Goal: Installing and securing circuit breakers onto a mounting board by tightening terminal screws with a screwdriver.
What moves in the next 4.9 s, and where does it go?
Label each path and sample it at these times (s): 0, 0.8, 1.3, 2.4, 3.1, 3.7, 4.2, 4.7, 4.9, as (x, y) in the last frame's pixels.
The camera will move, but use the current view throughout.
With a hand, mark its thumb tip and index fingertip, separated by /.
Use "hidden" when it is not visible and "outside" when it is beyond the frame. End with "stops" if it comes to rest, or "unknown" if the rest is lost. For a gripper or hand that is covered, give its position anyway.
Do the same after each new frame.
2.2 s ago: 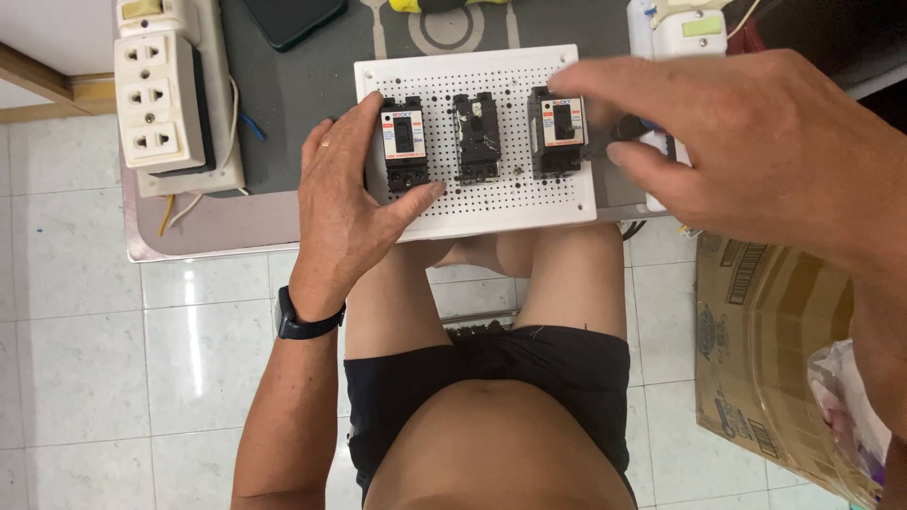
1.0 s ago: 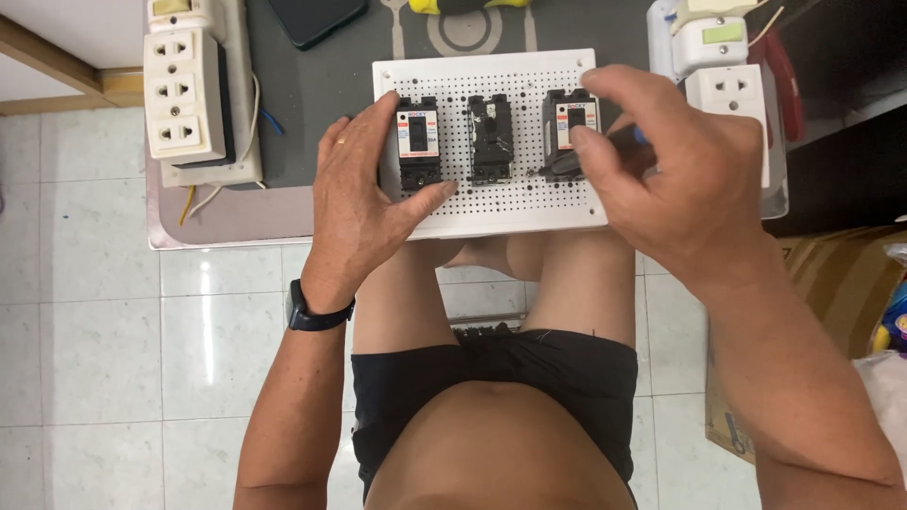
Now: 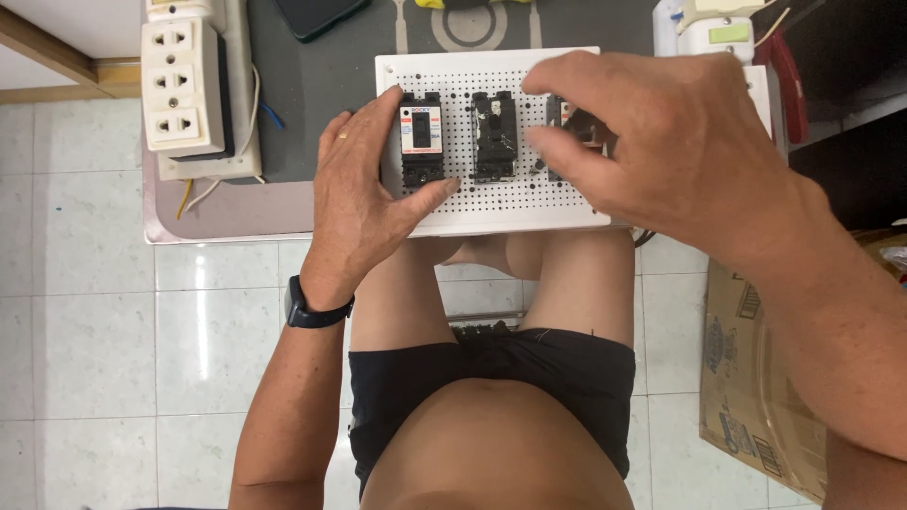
black screwdriver with blue cap: (578, 133) (560, 134) (566, 143) (566, 138) (586, 136) (662, 123) (623, 136) stops
right hand: (552, 121)/(546, 86) (574, 121)/(514, 83) (520, 123)/(555, 80) (550, 124)/(543, 88) (568, 125)/(549, 63) (647, 98)/(648, 28) (619, 121)/(599, 56) (599, 104)/(615, 79) (623, 130)/(591, 71)

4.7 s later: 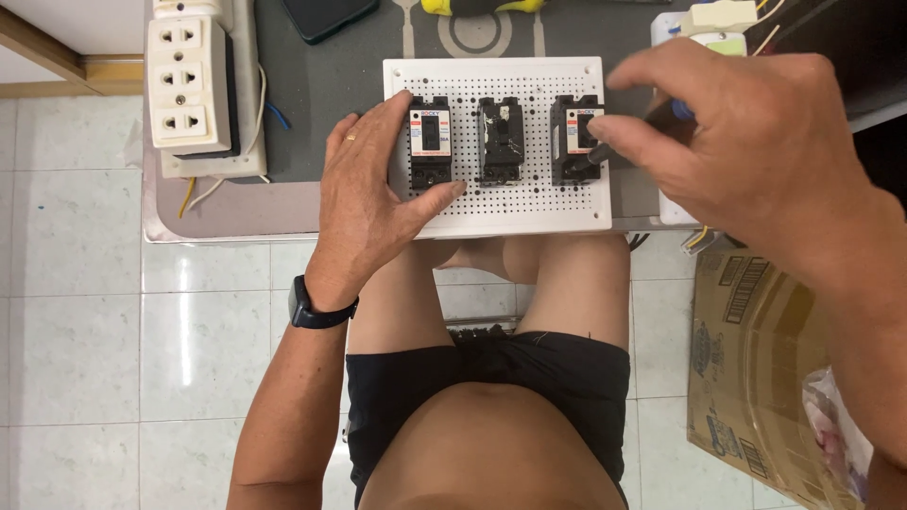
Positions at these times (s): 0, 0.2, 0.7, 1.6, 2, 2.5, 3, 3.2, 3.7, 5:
black screwdriver with blue cap: (638, 137) (635, 138) (629, 141) (626, 140) (616, 145) (612, 147) (614, 145) (622, 139) (620, 147) (610, 148)
left hand: (461, 185)/(407, 97) (462, 187)/(408, 97) (461, 184)/(409, 96) (466, 188)/(400, 79) (470, 189)/(402, 81) (468, 186)/(407, 90) stops
right hand: (608, 112)/(625, 88) (632, 137)/(602, 80) (607, 129)/(601, 82) (637, 143)/(603, 56) (642, 133)/(594, 86) (608, 139)/(591, 111) (612, 143)/(572, 96) (609, 130)/(596, 93) (625, 141)/(581, 104) (623, 140)/(584, 122)

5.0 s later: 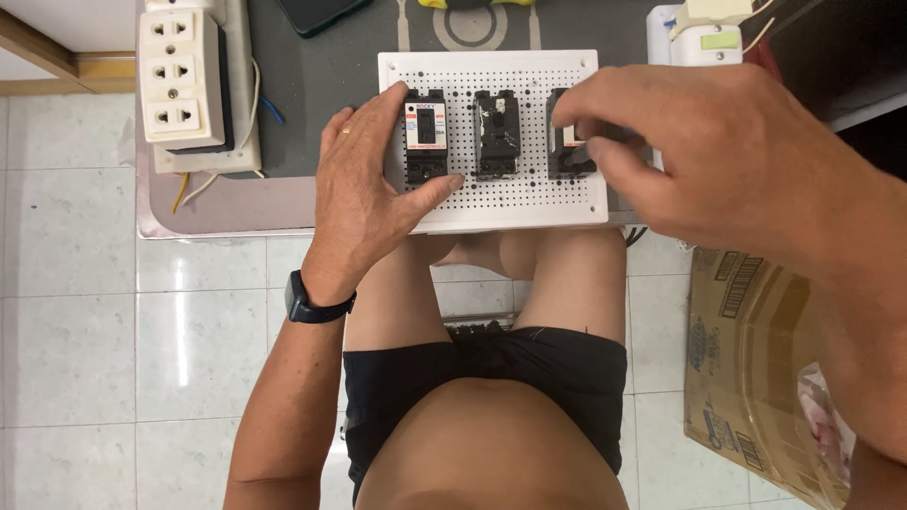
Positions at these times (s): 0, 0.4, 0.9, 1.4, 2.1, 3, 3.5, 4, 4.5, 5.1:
black screwdriver with blue cap: (604, 139) (611, 136) (610, 137) (630, 126) (621, 133) (620, 136) (621, 139) (623, 129) (608, 132) (607, 141)
left hand: (459, 178)/(402, 88) (461, 180)/(400, 83) (447, 194)/(397, 81) (475, 205)/(406, 80) (459, 181)/(411, 81) stops
right hand: (617, 131)/(578, 113) (626, 140)/(567, 70) (591, 139)/(574, 80) (605, 129)/(596, 87) (614, 123)/(588, 85) (598, 126)/(576, 89) (619, 142)/(578, 87) (617, 97)/(605, 66) (588, 134)/(564, 67) (618, 135)/(560, 103)

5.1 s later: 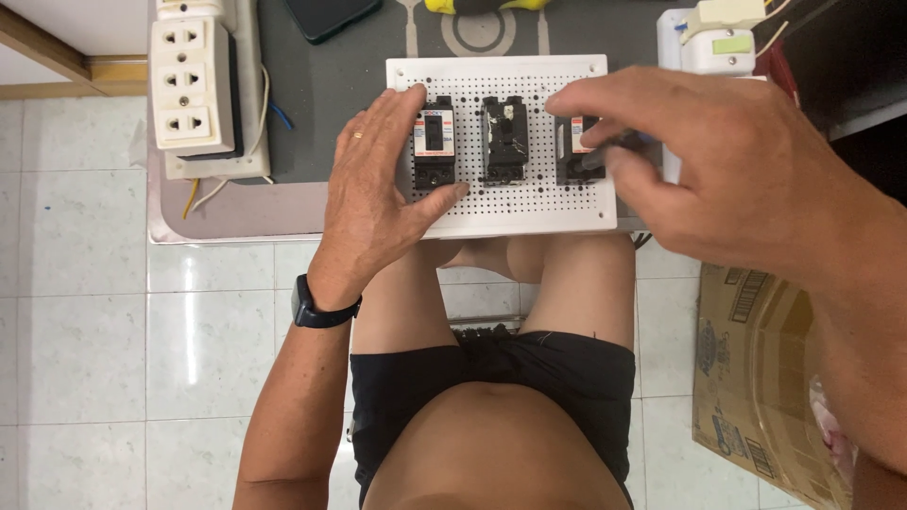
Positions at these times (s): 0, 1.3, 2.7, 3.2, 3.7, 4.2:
black screwdriver with blue cap: (615, 147) (630, 141) (628, 148) (638, 152) (651, 156) (611, 146)
right hand: (627, 141)/(568, 109) (629, 143)/(648, 117) (616, 162)/(596, 99) (604, 109)/(593, 64) (617, 109)/(605, 63) (639, 48)/(594, 68)

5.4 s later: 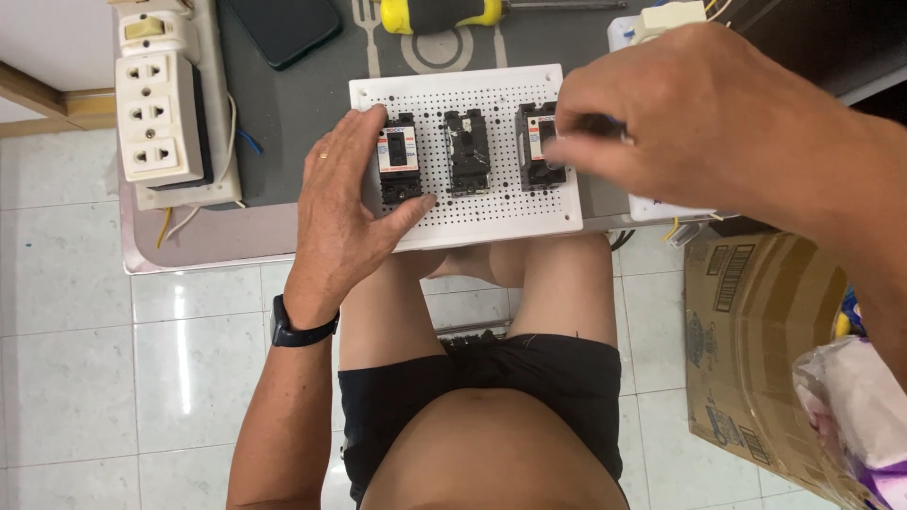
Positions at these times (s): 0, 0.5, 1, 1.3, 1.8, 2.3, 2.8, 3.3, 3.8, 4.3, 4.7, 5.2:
black screwdriver with blue cap: (590, 130) (577, 156) (573, 149) (575, 150) (570, 147) (563, 152) (559, 155) (563, 146) (569, 158) (575, 149) (580, 139) (578, 149)
right hand: (566, 153)/(573, 125) (578, 152)/(564, 150) (574, 153)/(523, 130) (571, 159)/(566, 135) (569, 155)/(572, 143) (566, 153)/(519, 126) (560, 149)/(508, 127) (528, 153)/(501, 114) (566, 164)/(511, 149) (553, 157)/(545, 142) (554, 155)/(568, 124) (568, 157)/(571, 146)

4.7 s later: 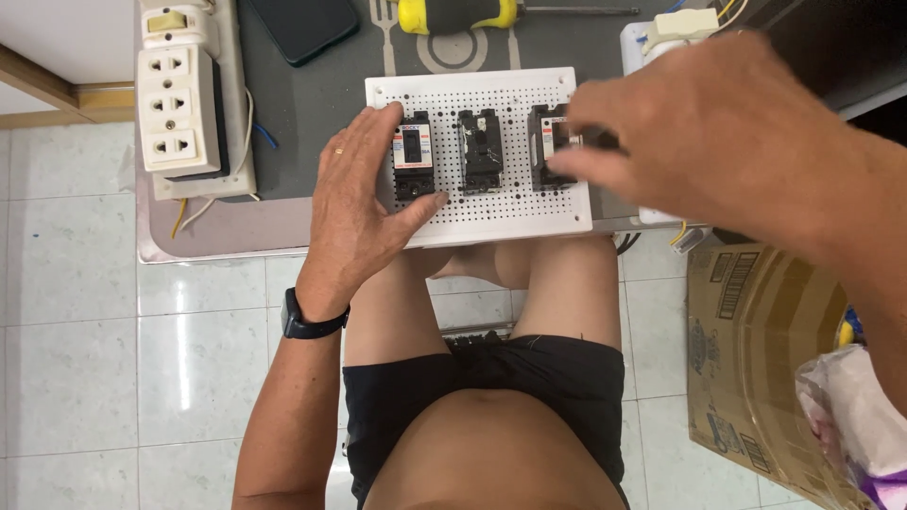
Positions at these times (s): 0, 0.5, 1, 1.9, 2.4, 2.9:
black screwdriver with blue cap: (595, 142) (593, 151) (591, 159) (587, 166) (587, 148) (588, 167)
left hand: (442, 196)/(396, 109) (445, 197)/(395, 109) (445, 197)/(396, 111) (446, 196)/(397, 110) (443, 197)/(394, 111) (370, 275)/(289, 191)
right hand: (569, 156)/(584, 126) (583, 158)/(586, 147) (597, 171)/(592, 156) (591, 168)/(537, 149) (570, 162)/(541, 130) (597, 178)/(527, 127)

